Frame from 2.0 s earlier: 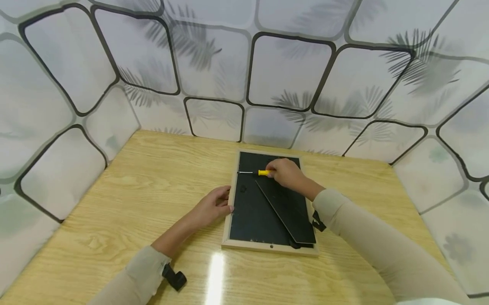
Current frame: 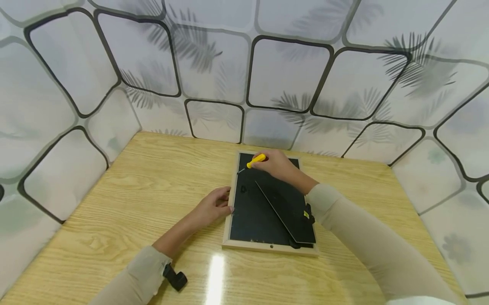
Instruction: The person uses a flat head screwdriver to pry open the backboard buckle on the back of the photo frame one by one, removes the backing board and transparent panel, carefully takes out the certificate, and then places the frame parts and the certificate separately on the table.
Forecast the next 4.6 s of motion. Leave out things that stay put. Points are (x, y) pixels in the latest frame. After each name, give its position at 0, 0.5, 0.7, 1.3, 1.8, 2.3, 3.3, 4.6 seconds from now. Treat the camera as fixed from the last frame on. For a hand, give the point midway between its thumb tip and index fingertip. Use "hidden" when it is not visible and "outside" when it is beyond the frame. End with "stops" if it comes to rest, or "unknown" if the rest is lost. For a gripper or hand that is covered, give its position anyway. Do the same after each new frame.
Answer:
yellow-handled screwdriver: (254, 162) (243, 155) (240, 154) (239, 152) (254, 159) (263, 169) (288, 173) (301, 177)
left hand: (232, 196) (233, 196) (233, 197) (233, 196) (233, 196) (233, 196) (233, 195) (217, 210)
right hand: (251, 163) (240, 160) (236, 159) (236, 159) (252, 161) (264, 168) (291, 174) (303, 178)

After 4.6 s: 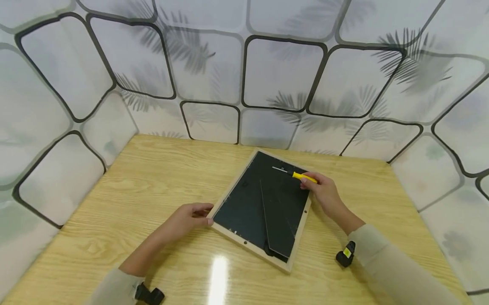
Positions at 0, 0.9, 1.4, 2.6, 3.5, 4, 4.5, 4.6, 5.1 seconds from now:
yellow-handled screwdriver: (298, 176) (301, 197) (309, 189) (305, 213) (301, 217) (295, 215) (293, 205) (287, 200) (259, 183)
left hand: (214, 211) (213, 193) (210, 190) (221, 170) (219, 186) stops
right hand: (300, 177) (304, 198) (313, 191) (310, 213) (305, 217) (300, 215) (296, 206) (291, 201) (261, 184)

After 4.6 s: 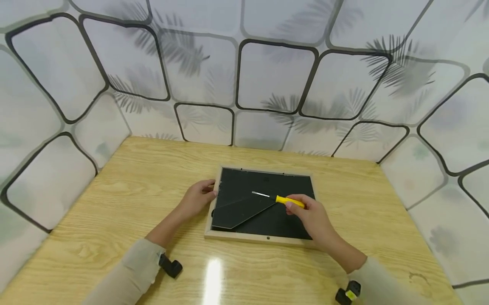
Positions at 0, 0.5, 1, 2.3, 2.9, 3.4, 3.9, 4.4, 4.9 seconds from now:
yellow-handled screwdriver: (281, 200) (253, 184) (249, 184) (245, 186) (244, 183) (238, 177) (232, 170) (227, 165) (222, 162)
right hand: (285, 201) (256, 184) (251, 184) (246, 186) (244, 184) (237, 178) (230, 171) (223, 169) (219, 168)

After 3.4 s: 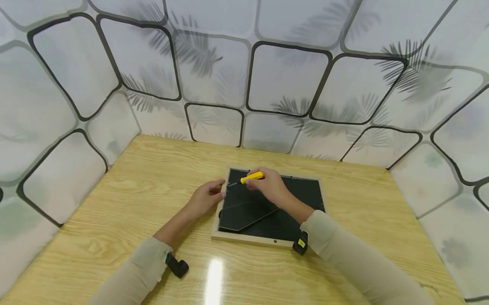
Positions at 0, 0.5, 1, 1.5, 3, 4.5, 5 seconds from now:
yellow-handled screwdriver: (247, 179) (241, 171) (236, 166) (232, 164) (248, 173) (258, 186) (285, 184)
right hand: (246, 179) (238, 172) (232, 171) (228, 168) (246, 174) (261, 187) (289, 187)

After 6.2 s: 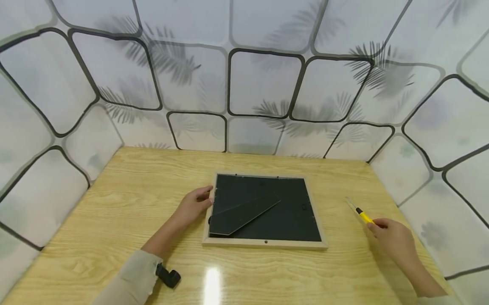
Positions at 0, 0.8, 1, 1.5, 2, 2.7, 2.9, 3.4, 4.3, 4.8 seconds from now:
yellow-handled screwdriver: (364, 217) (379, 228) stops
black backing board with stand: (264, 207) (264, 207) (264, 207) (264, 207) (264, 207) (264, 207) (264, 207) (264, 207) (266, 206) (276, 209)
right hand: (369, 222) (381, 236) (380, 236) (379, 235) (355, 211) (278, 197) (271, 197) (269, 198) (272, 197) (281, 200)

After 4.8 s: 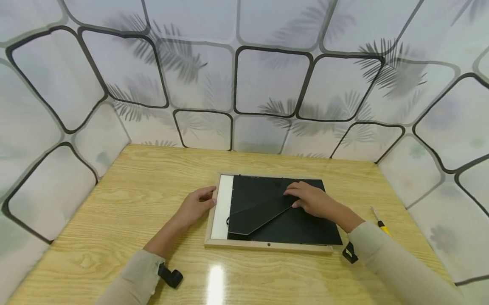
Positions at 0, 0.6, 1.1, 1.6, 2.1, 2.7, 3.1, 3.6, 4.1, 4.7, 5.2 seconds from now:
black backing board with stand: (281, 208) (286, 209) (286, 209) (286, 209) (288, 209) (304, 209) (323, 203) (348, 197) (367, 196) (356, 192) (347, 193)
right hand: (287, 200) (301, 197) (330, 206) (323, 205) (328, 205) (346, 203) (366, 204) (392, 209) (403, 217) (386, 214) (363, 221)

